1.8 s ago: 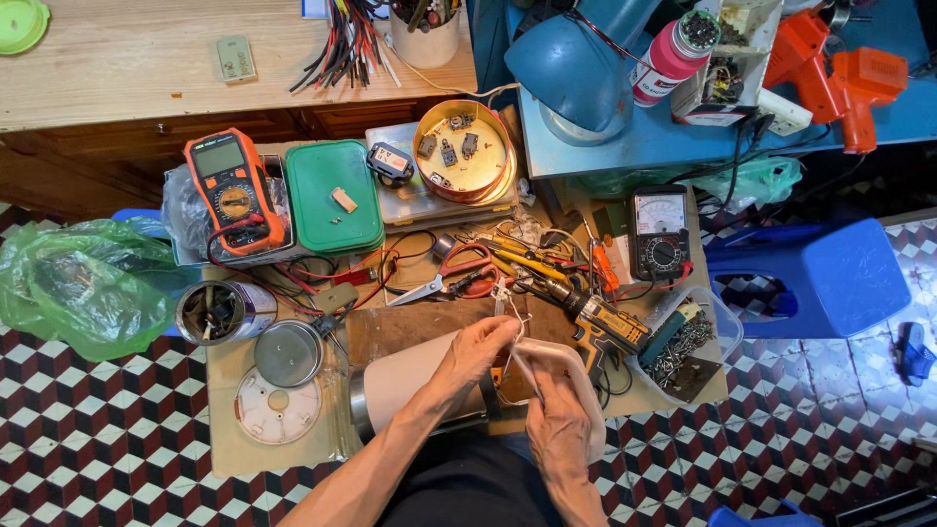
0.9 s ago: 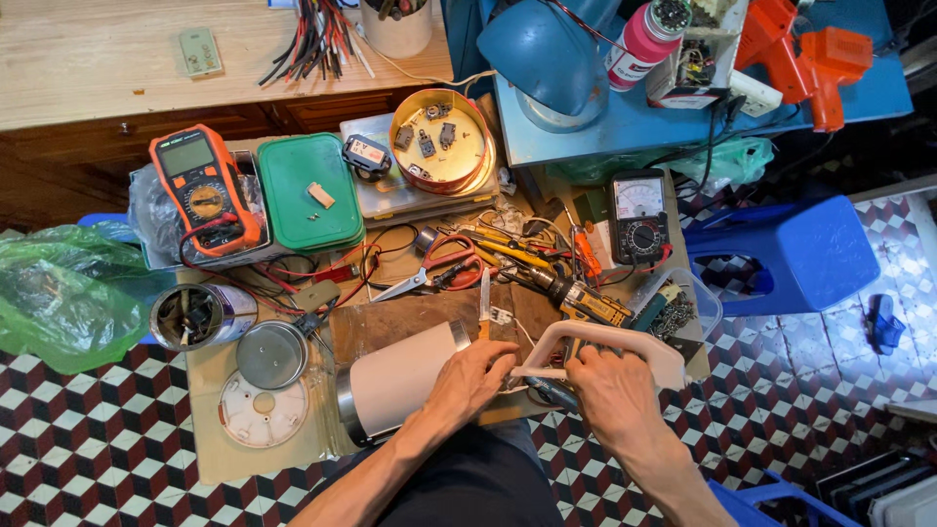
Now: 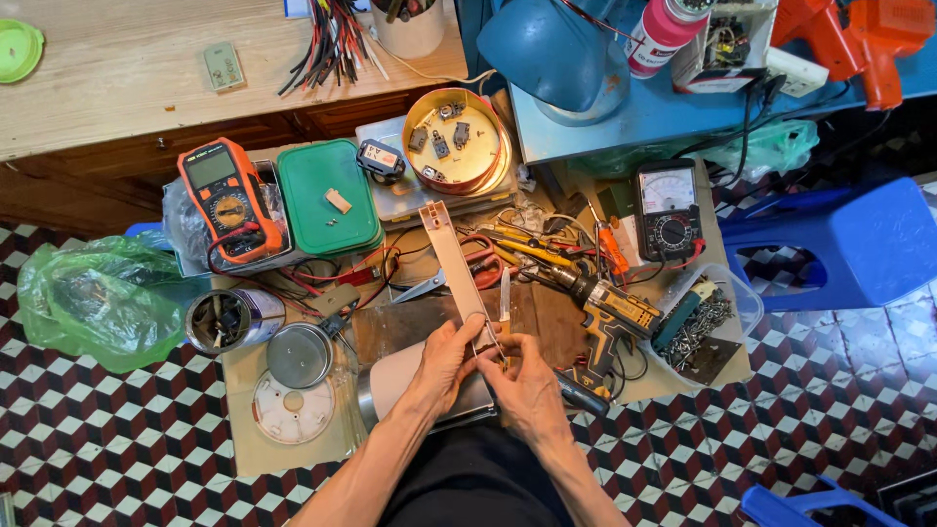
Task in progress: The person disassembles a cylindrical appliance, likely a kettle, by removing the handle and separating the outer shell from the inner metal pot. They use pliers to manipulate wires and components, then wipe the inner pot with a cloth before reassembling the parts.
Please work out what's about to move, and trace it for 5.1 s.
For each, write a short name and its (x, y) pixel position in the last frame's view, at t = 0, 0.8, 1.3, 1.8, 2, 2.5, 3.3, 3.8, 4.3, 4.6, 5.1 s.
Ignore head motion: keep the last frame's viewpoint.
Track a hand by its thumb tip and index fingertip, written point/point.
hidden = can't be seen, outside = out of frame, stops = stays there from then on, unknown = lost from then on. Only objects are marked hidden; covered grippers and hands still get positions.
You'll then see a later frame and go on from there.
pale pink kettle handle: (458, 281) (452, 278) (452, 284) (451, 280) (448, 279) (450, 273) (457, 307) (473, 278) (509, 293) (500, 306) (541, 379)
yellow-handled pliers: (533, 252) (533, 252) (533, 252) (533, 252) (533, 252) (533, 252) (533, 252) (533, 252) (510, 234) (534, 238) (623, 393)
left hand: (475, 315)/(487, 320) (476, 317)/(484, 321) (473, 322)/(488, 320) (474, 326)/(488, 324) (476, 329)/(491, 322) (486, 326)/(486, 311) (475, 350)/(474, 330) (485, 308)/(496, 284) (520, 325)/(528, 298) (512, 316)/(513, 298) (525, 309)/(529, 304)
right hand: (482, 360)/(503, 340) (500, 348)/(506, 348) (497, 353)/(502, 350) (500, 354)/(500, 352) (502, 355)/(503, 354) (501, 356)/(501, 353) (514, 329)/(510, 322) (533, 273)/(527, 262) (521, 242)/(516, 225) (539, 244)/(539, 217) (623, 382)/(604, 368)

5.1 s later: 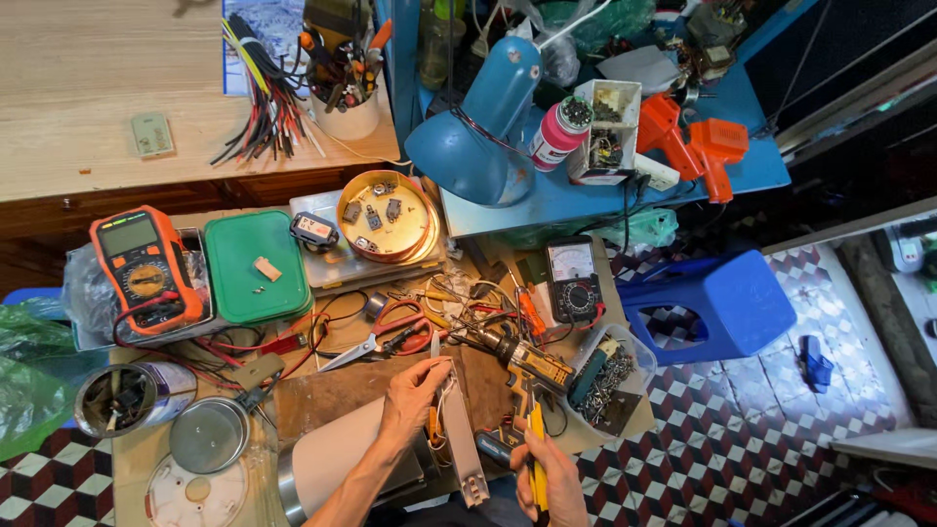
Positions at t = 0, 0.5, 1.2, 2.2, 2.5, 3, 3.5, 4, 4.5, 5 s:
pale pink kettle handle: (460, 436) (465, 411) (419, 361) (442, 413) (428, 397) (437, 396) (441, 411) (423, 423) (451, 414) (394, 412)
yellow-handled pliers: (536, 446) (485, 348) (463, 361) (458, 405) (443, 409) (454, 400) (487, 410) (485, 407) (529, 400) (496, 395)
left hand: (445, 367)/(450, 362) (439, 369)/(440, 353) (433, 382)/(429, 355) (414, 367)/(415, 347) (404, 375)/(408, 348) (407, 357)/(402, 334) (415, 351)/(414, 338) (428, 342)/(430, 336) (462, 346)/(459, 333) (414, 423)/(426, 427)
right hand: (534, 434)/(519, 423) (470, 363)/(465, 356) (447, 377)/(445, 372) (433, 367)/(428, 345) (411, 373)/(412, 346) (430, 348)/(420, 357) (455, 397)/(450, 395) (455, 390)/(455, 399) (499, 381)/(488, 383) (468, 392)/(472, 408)

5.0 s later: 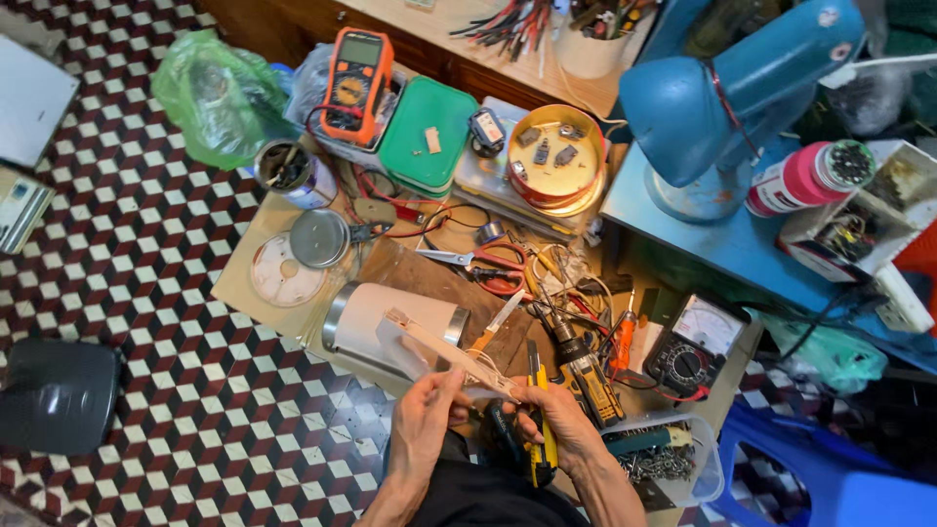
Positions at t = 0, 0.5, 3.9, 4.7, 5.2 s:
pale pink kettle handle: (447, 354) (398, 394) (529, 312) (520, 323) (529, 342)
yellow-handled pliers: (540, 414) (505, 424) (515, 388) (486, 428) (491, 423)
left hand: (454, 375)/(462, 388) (323, 413)/(351, 412) (521, 323)/(523, 338) (505, 333)/(498, 355) (509, 339)/(500, 384)
right hand: (518, 390)/(511, 407) (485, 402)/(484, 416) (523, 379)/(512, 385) (508, 389)/(500, 391) (516, 383)/(508, 388)

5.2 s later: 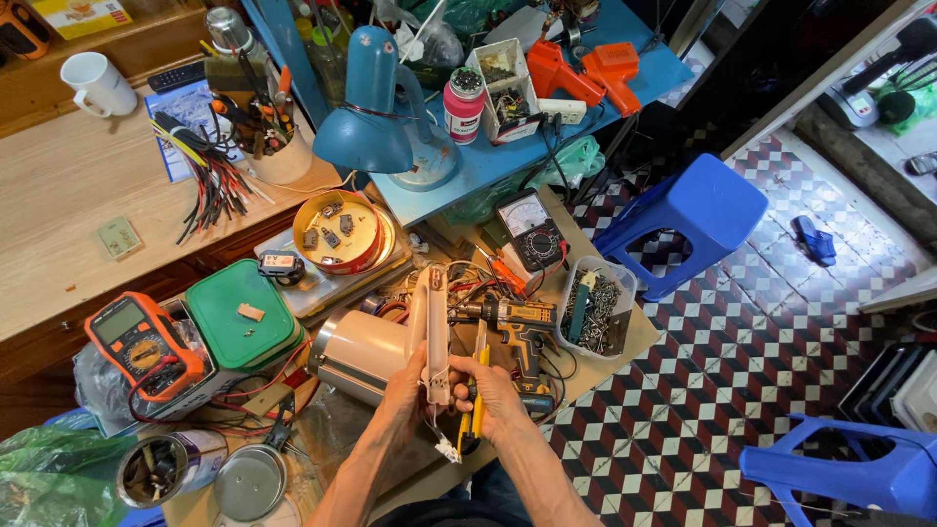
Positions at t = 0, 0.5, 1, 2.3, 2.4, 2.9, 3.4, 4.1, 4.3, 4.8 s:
pale pink kettle handle: (432, 329) (434, 329) (416, 331) (414, 336) (416, 335) (428, 336) (417, 341) (426, 333) (415, 322) (411, 323)
yellow-handled pliers: (474, 398) (485, 388) (491, 390) (489, 401) (491, 399) (504, 398) (485, 407) (480, 409) (481, 401) (485, 401)
left hand: (420, 342)/(450, 373) (428, 336)/(454, 366) (423, 333)/(446, 339) (436, 354)/(453, 350) (437, 351)/(452, 353) (455, 352)/(463, 354) (455, 346)/(462, 351) (458, 352)/(472, 355) (433, 353)/(451, 355) (432, 343)/(436, 361)
right hand: (456, 359)/(457, 368) (467, 354)/(465, 362) (469, 378)/(474, 380) (473, 394)/(469, 406) (476, 396)/(473, 402) (481, 391)/(477, 399) (462, 387)/(464, 387) (481, 396)/(487, 397) (458, 402)/(467, 401) (458, 400)/(464, 402)

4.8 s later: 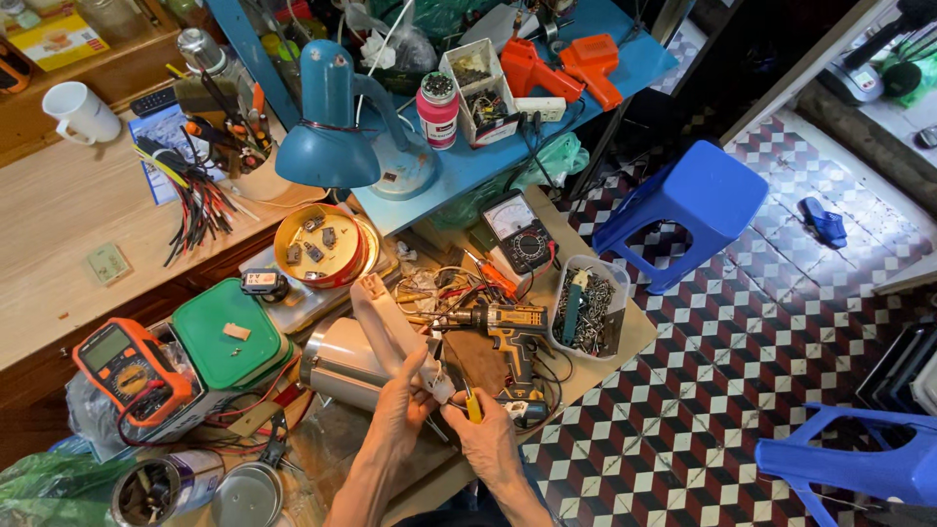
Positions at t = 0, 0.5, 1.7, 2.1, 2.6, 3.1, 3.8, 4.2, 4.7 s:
pale pink kettle handle: (395, 331) (384, 339) (330, 352) (333, 338) (337, 341) stops
yellow-handled pliers: (473, 407) (496, 400) (428, 340) (429, 332) (427, 337) stops
left hand: (417, 350)/(424, 369) (404, 353)/(430, 356) (338, 341)/(327, 344) (344, 331)/(337, 325) (341, 340)/(343, 328) (341, 345)/(344, 328) (340, 346)/(347, 326) (352, 345)/(343, 327) (354, 348)/(344, 332)
right hand: (445, 408)/(452, 409) (475, 389)/(471, 389) (398, 349)/(401, 357) (402, 346)/(406, 354) (404, 352)/(405, 357) stops

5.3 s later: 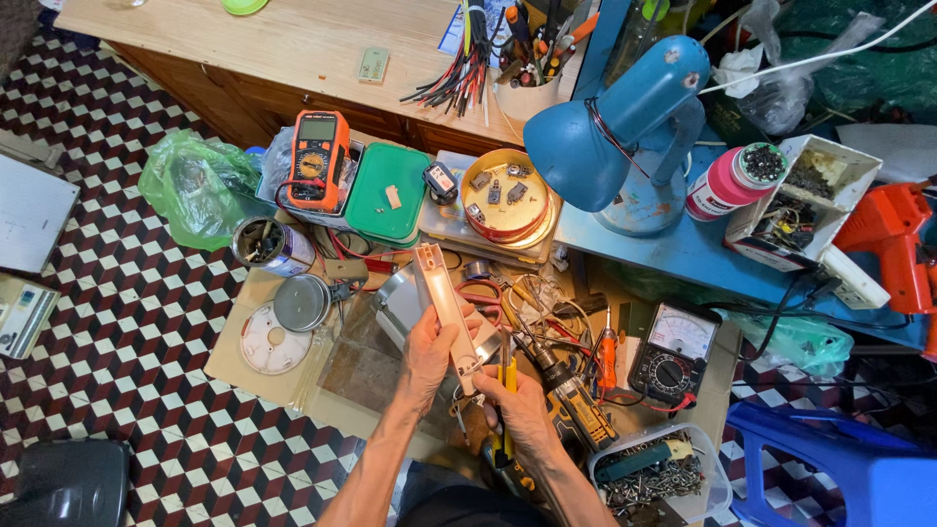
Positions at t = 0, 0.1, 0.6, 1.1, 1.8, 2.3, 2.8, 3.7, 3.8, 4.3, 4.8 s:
pale pink kettle handle: (447, 313) (445, 313) (446, 315) (445, 316) (445, 315) (426, 322) (424, 329) (434, 325) (434, 326) (425, 330) (424, 330)
yellow-handled pliers: (507, 388) (505, 388) (506, 390) (504, 391) (507, 392) (514, 425) (482, 434) (482, 435) (486, 436) (508, 470) (506, 467)
left hand: (456, 323)/(465, 305) (455, 323)/(464, 305) (453, 323)/(463, 304) (451, 323)/(463, 303) (426, 325)/(409, 306) (443, 316)/(409, 302) (437, 320)/(406, 310) (435, 313)/(416, 300) (436, 315)/(415, 303) (427, 316)/(414, 310) (422, 316)/(407, 317)
right hand: (479, 376)/(475, 380) (479, 377)/(475, 380) (477, 377)/(474, 380) (474, 379)/(472, 384) (480, 376)/(475, 378) (509, 377)/(494, 362) (472, 431)/(477, 382) (466, 431)/(473, 386) (466, 431)/(471, 387) (488, 414)/(477, 390) (485, 413)/(475, 385)

